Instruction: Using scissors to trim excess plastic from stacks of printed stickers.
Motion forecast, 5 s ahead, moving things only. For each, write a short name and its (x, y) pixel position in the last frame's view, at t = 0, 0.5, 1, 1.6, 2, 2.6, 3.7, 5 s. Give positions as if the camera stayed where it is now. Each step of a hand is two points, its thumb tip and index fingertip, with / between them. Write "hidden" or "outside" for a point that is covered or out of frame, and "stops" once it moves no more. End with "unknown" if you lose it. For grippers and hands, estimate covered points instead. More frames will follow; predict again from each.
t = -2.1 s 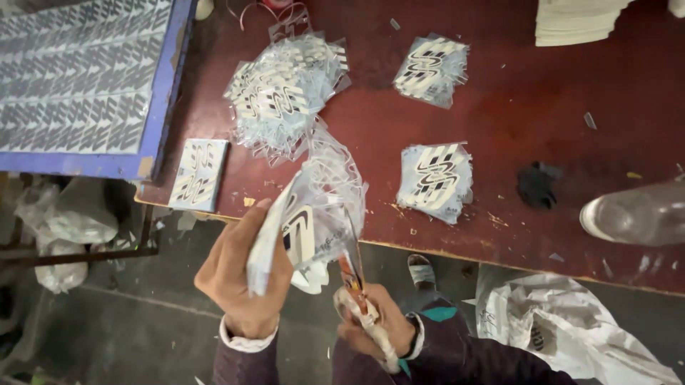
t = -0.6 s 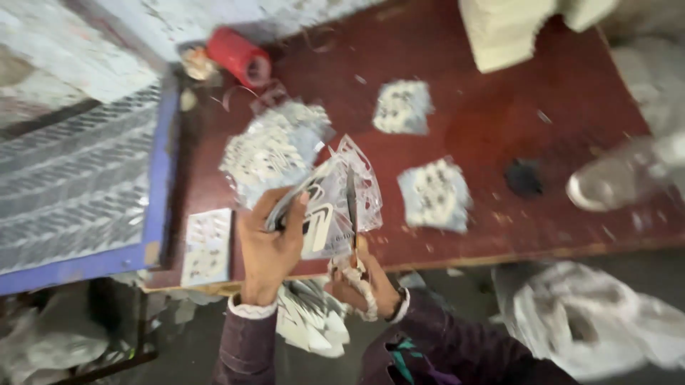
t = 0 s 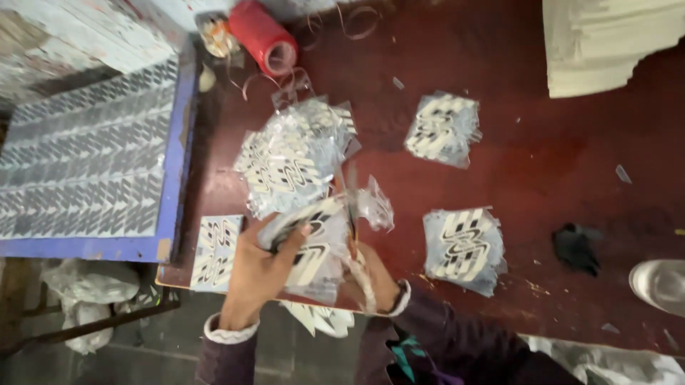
scissors with cloth-wrapped handles: (351, 233) (490, 261) (569, 297) (388, 299) (410, 264) (549, 283) (476, 304) (405, 276)
stack of printed stickers: (310, 244) (388, 249) (439, 238) (327, 236) (318, 234) (469, 258) stops
clump of clear plastic offcuts: (374, 203) (374, 203) (374, 203) (374, 203) (374, 203) (374, 203) (368, 130) (374, 144)
left hand: (309, 232)/(307, 230) (374, 243)/(376, 240) (423, 237)/(426, 229) (315, 226)/(321, 220) (308, 230)/(312, 221) (462, 271)/(437, 250) (368, 169)/(350, 134) (296, 237)/(293, 232)
right hand: (339, 263)/(336, 253) (446, 308)/(460, 306) (528, 329)/(533, 342) (394, 383)/(373, 336) (396, 316)/(397, 320) (521, 296)/(528, 302) (444, 325)/(471, 313) (335, 265)/(338, 246)

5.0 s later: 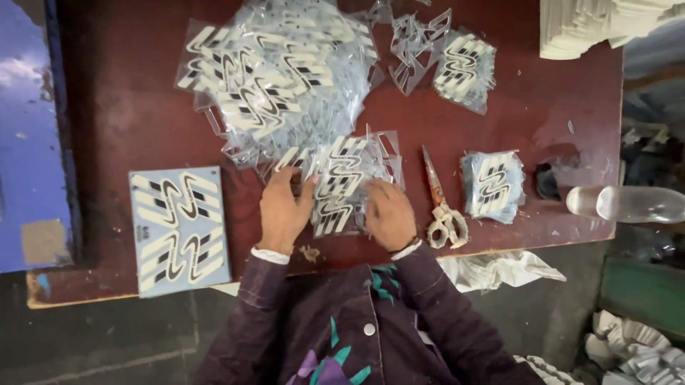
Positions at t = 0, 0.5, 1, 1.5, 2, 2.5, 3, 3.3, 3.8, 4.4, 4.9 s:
stack of printed stickers: hidden hidden (281, 266) (254, 323) (256, 326) (227, 376) (248, 352) (253, 347) (225, 354) (261, 328) (270, 350)
left hand: (314, 177)/(297, 171) (304, 218)/(289, 193) (259, 266)/(278, 232) (222, 323)/(245, 291) (225, 337)/(244, 302) outside/(223, 329) (216, 362)/(250, 306) (209, 362)/(236, 296) (153, 379)/(211, 304) (206, 334)/(229, 288) (235, 361)/(252, 307)
right hand: (363, 207)/(368, 184) (345, 209)/(337, 183) (311, 321)/(297, 295) (287, 328)/(280, 288) (301, 276)/(304, 259) (307, 272)/(303, 254) (369, 278)/(354, 262) (284, 277)/(277, 262) (306, 242)/(297, 237) (314, 334)/(296, 333) outside/(239, 336)

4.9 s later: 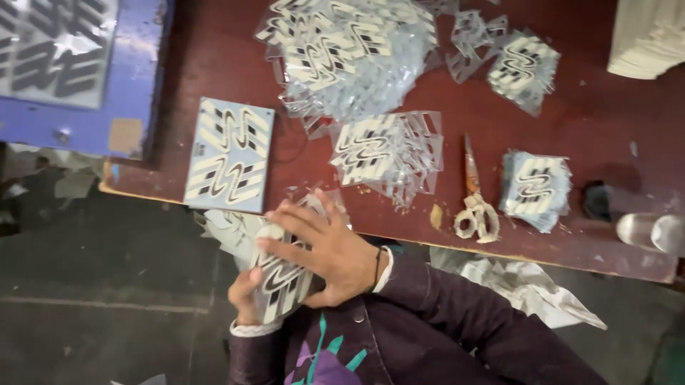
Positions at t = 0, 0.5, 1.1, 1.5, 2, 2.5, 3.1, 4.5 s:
scissors with cloth-wrapped handles: (473, 192) (473, 192) (473, 192) (473, 192) (473, 192) (473, 192) (455, 197) (495, 255)
stack of printed stickers: (287, 267) (273, 258) (285, 246) (295, 238) (302, 266) (375, 218) (386, 170) (589, 221)
left hand: (255, 270)/(278, 237) (239, 250)/(271, 201) (251, 240)/(281, 194) (262, 234)/(291, 192) (279, 265)/(318, 209) (358, 222)/(372, 206) (382, 173)/(374, 161) (585, 207)/(590, 199)
right hand: (304, 306)/(268, 233) (382, 180)/(378, 160) (382, 165)/(375, 153) (318, 287)/(309, 270) (328, 248)/(318, 192) (408, 218)/(416, 205) (455, 228)/(470, 223) (501, 311)/(501, 264)

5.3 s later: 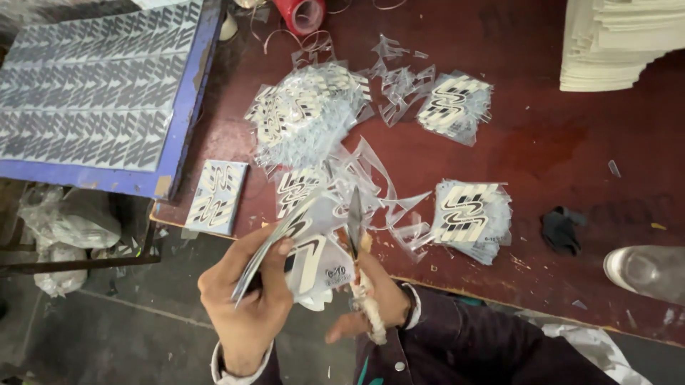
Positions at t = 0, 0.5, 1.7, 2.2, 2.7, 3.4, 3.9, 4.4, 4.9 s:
scissors with cloth-wrapped handles: (358, 267) (344, 267) (362, 194) (446, 228) (471, 281) (574, 339) (519, 281) (393, 186) (422, 247)
stack of printed stickers: (300, 251) (267, 229) (315, 190) (294, 206) (389, 237) (493, 237) stops
clump of clear plastic offcuts: hidden hidden (399, 157) (399, 157) (399, 157) (441, 174) (421, 113) stops
left hand: (280, 239)/(276, 228) (265, 222)/(261, 202) (318, 190)/(317, 186) (287, 207)/(287, 202) (387, 232)/(379, 233) (430, 176)/(437, 165) (347, 180)/(326, 162) (324, 227)/(293, 213) (313, 225)/(299, 217)
right hand: (326, 321)/(327, 267) (332, 318)/(330, 290) (356, 213)/(350, 218) (423, 262)/(431, 266) (454, 310)/(469, 299) (541, 351)/(561, 358) (502, 301)/(507, 299) (388, 177)/(390, 193) (402, 268)/(429, 275)

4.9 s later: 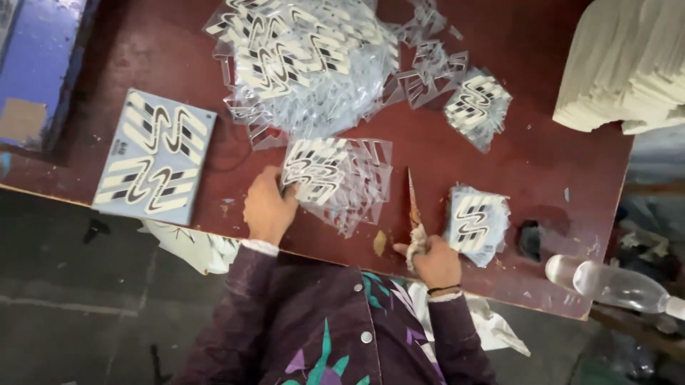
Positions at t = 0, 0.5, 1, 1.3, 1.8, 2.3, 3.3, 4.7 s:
scissors with cloth-wrapped handles: (415, 225) (394, 220) stops
stack of printed stickers: (330, 174) (227, 241) (227, 244) (206, 255) (210, 247) (213, 247) (208, 254) (281, 224)
left hand: (294, 192)/(269, 177) (210, 272)/(223, 220) (197, 251)/(216, 237) (147, 245)/(202, 227) (149, 238)/(223, 218) (184, 249)/(211, 234) (159, 227)/(205, 203) (279, 225)/(273, 200)
right hand: (399, 247)/(424, 254) (306, 202)/(311, 177) (301, 195)/(299, 177) (292, 209)/(294, 188) (324, 215)/(306, 197) (289, 207)/(284, 185) (314, 210)/(312, 201) (310, 229)/(303, 215)

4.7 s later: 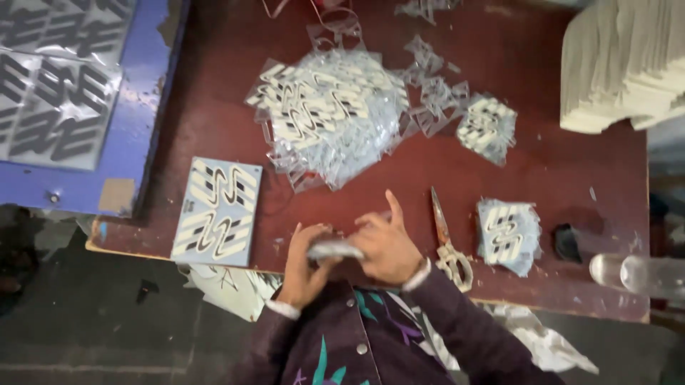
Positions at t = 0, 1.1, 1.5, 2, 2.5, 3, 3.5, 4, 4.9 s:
scissors with cloth-wrapped handles: (444, 243) (444, 243) (444, 243) (444, 243) (437, 237) (426, 252) (470, 266) (461, 270) (509, 307)
stack of printed stickers: (335, 250) (305, 235) (307, 236) (317, 240) (333, 230) (328, 233) (399, 242) (469, 282) (502, 278)
left hand: (333, 252)/(326, 229) (281, 233)/(285, 235) (288, 244)/(294, 234) (311, 252)/(304, 229) (321, 239)/(315, 236) (313, 228)/(306, 224) (385, 227)/(385, 210) (449, 273)/(458, 251) (490, 259)/(489, 248)
right hand: (360, 253)/(352, 241) (317, 223)/(316, 215) (335, 244)/(334, 220) (340, 243)/(339, 225) (423, 260)/(442, 237) (419, 282)/(438, 274) (487, 298)/(459, 296) (464, 333)/(425, 273) (524, 358)/(473, 352)

